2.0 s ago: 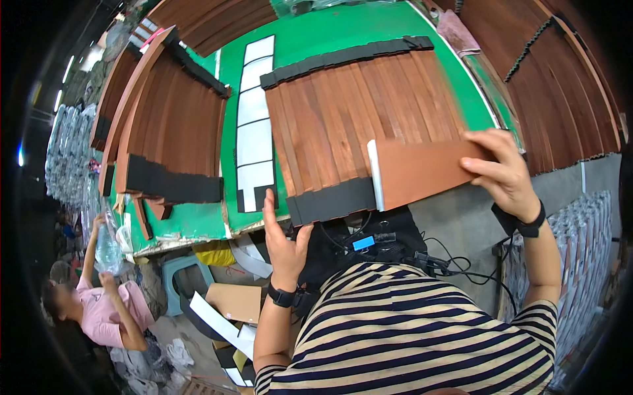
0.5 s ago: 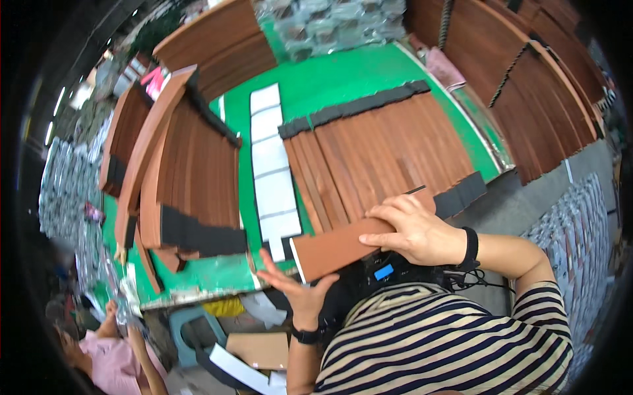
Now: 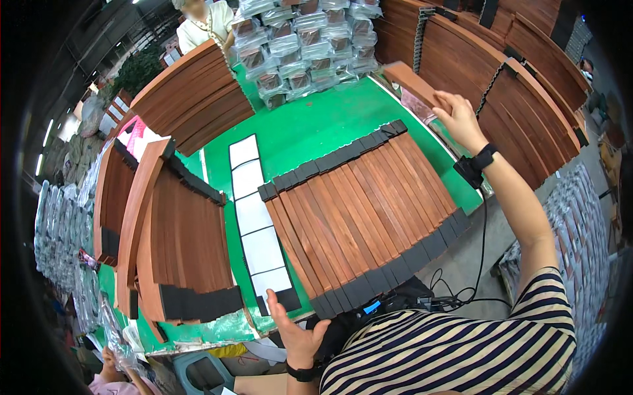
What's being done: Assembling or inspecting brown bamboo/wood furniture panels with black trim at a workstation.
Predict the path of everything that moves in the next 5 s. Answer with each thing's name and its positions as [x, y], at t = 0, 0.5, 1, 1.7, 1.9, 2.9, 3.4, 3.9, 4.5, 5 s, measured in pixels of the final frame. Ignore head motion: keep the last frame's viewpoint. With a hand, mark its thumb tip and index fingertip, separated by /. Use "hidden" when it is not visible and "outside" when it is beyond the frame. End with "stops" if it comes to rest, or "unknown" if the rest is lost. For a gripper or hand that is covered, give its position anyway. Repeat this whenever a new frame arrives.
short tapered wooden leg with metal end plate: [417, 87] [404, 115] [404, 115] [404, 115] [404, 115] hidden hidden hidden hidden hidden
left hand: [336, 322]/[272, 299] [314, 317]/[275, 285] [308, 317]/[272, 285] [326, 302]/[306, 266] [334, 295]/[313, 259] [330, 292]/[313, 260] [328, 291]/[313, 261] stops
right hand: [436, 111]/[438, 92] [397, 137]/[397, 119] [402, 127]/[406, 122] [399, 138]/[405, 131] [399, 136]/[406, 130] [395, 140]/[404, 129] [400, 145]/[401, 127] [399, 139]/[394, 124] [398, 139]/[391, 125] [396, 142]/[388, 125]

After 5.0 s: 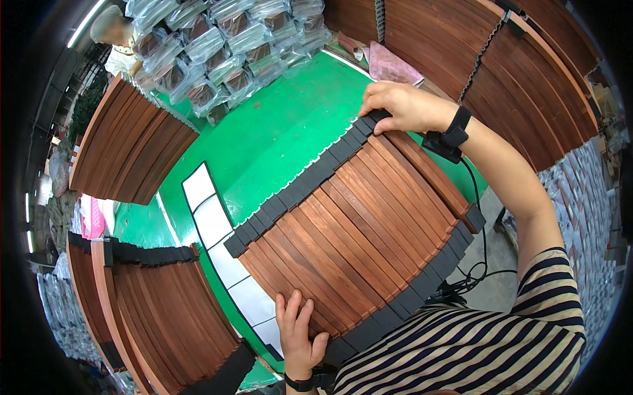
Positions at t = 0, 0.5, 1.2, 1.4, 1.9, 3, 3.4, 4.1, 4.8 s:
short tapered wooden leg with metal end plate: hidden hidden hidden hidden [402, 105] [336, 125] [306, 136] [282, 200] [244, 218]
left hand: [331, 330]/[309, 302] [329, 329]/[308, 300] [325, 328]/[305, 302] [323, 327]/[305, 301] [329, 327]/[306, 299] [357, 337]/[332, 308] [359, 335]/[334, 305] [364, 347]/[335, 309] [364, 341]/[337, 312]
right hand: [378, 132]/[363, 113] [377, 130]/[366, 112] [374, 132]/[363, 114] [373, 134]/[364, 117] [401, 112]/[398, 77] [386, 121]/[361, 113] [366, 130]/[335, 128] [320, 180]/[293, 189] [281, 197]/[244, 209]

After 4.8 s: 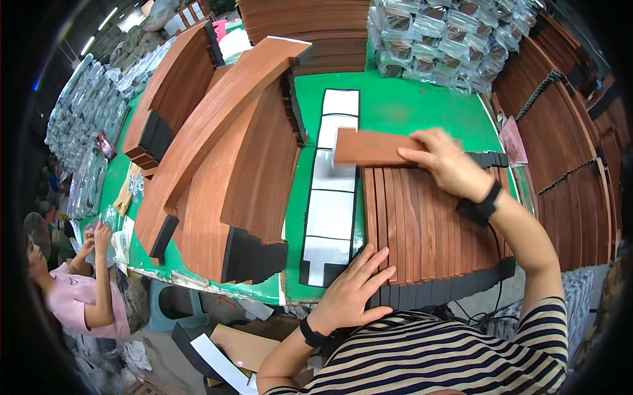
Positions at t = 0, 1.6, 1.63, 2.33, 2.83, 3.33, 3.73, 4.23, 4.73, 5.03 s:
short tapered wooden leg with metal end plate: [384, 149] [435, 142] [441, 154] [469, 137] [458, 135] [409, 153] [398, 157] [488, 146] [519, 213] [583, 206]
right hand: [426, 156]/[405, 141] [467, 162]/[457, 151] [467, 164]/[457, 153] [493, 157]/[487, 142] [486, 159]/[480, 147] [447, 161]/[434, 149] [432, 162]/[418, 149] [506, 168]/[480, 142] [539, 227]/[513, 205] [573, 251]/[577, 212]

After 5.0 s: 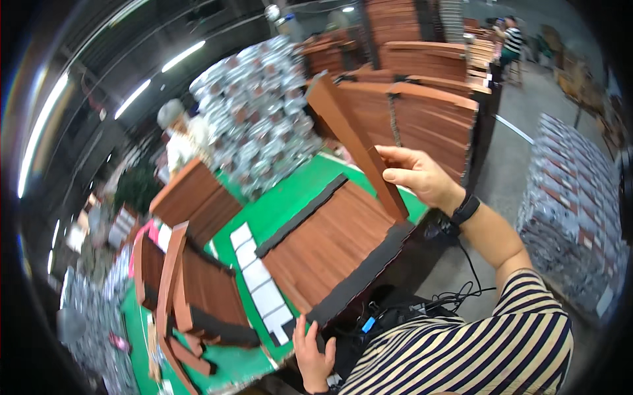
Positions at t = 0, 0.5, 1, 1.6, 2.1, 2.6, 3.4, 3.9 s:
short tapered wooden leg with metal end plate: [358, 146] [441, 140] [351, 218] [327, 358] [293, 383] [295, 389] [309, 387] outside
left hand: [334, 340]/[315, 326] [327, 335]/[315, 319] [328, 345]/[306, 329] [301, 367]/[287, 351] [261, 389]/[264, 376] [274, 388]/[269, 381] outside unknown
right hand: [386, 171]/[368, 151] [467, 154]/[442, 155] [380, 220]/[365, 225] [348, 346]/[343, 352] [284, 321]/[272, 318] [305, 375]/[280, 368] [317, 379]/[295, 377] [317, 391]/[293, 390]

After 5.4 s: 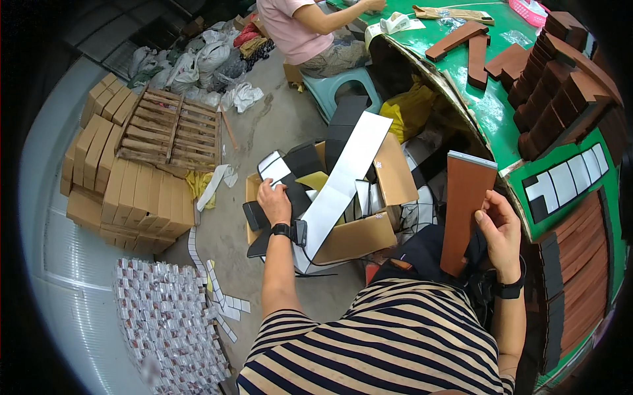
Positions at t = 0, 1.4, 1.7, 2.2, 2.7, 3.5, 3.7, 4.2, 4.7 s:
short tapered wooden leg with metal end plate: [463, 209] [451, 223] [436, 215] [434, 243] [435, 245] [432, 199] [431, 197] [433, 199] [436, 199]
small black adhesive pad: hidden [460, 200] [483, 193] [465, 199] [466, 201] [458, 202] [454, 199] stops
left hand: [282, 190]/[279, 186] [448, 208]/[449, 177] [415, 169]/[424, 145] [451, 185]/[466, 188] [456, 186]/[465, 191] [395, 152]/[419, 175] [398, 152]/[421, 175] [403, 153]/[424, 175] [406, 152]/[426, 174]
right hand: [478, 215]/[482, 191] [463, 211]/[460, 205] [487, 199]/[472, 190] [471, 205]/[471, 218] [470, 217]/[479, 199] [455, 215]/[469, 199] [453, 212]/[466, 196] stops

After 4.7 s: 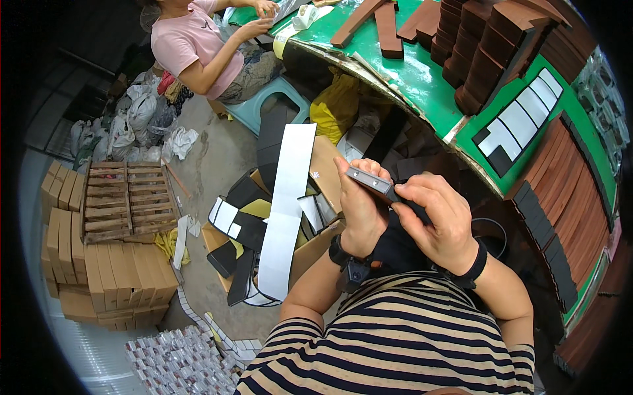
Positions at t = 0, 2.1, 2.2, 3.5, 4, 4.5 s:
short tapered wooden leg with metal end plate: [381, 194] [357, 191] [353, 189] [510, 211] hidden hidden
left hand: [332, 157]/[362, 172] [368, 161]/[377, 181] [377, 166]/[381, 185] [288, 146]/[297, 138] [286, 118]/[286, 115] [249, 75]/[250, 76]
right hand: [399, 207]/[406, 189] [388, 222]/[382, 200] [380, 225]/[373, 204] [503, 260]/[530, 215] unknown

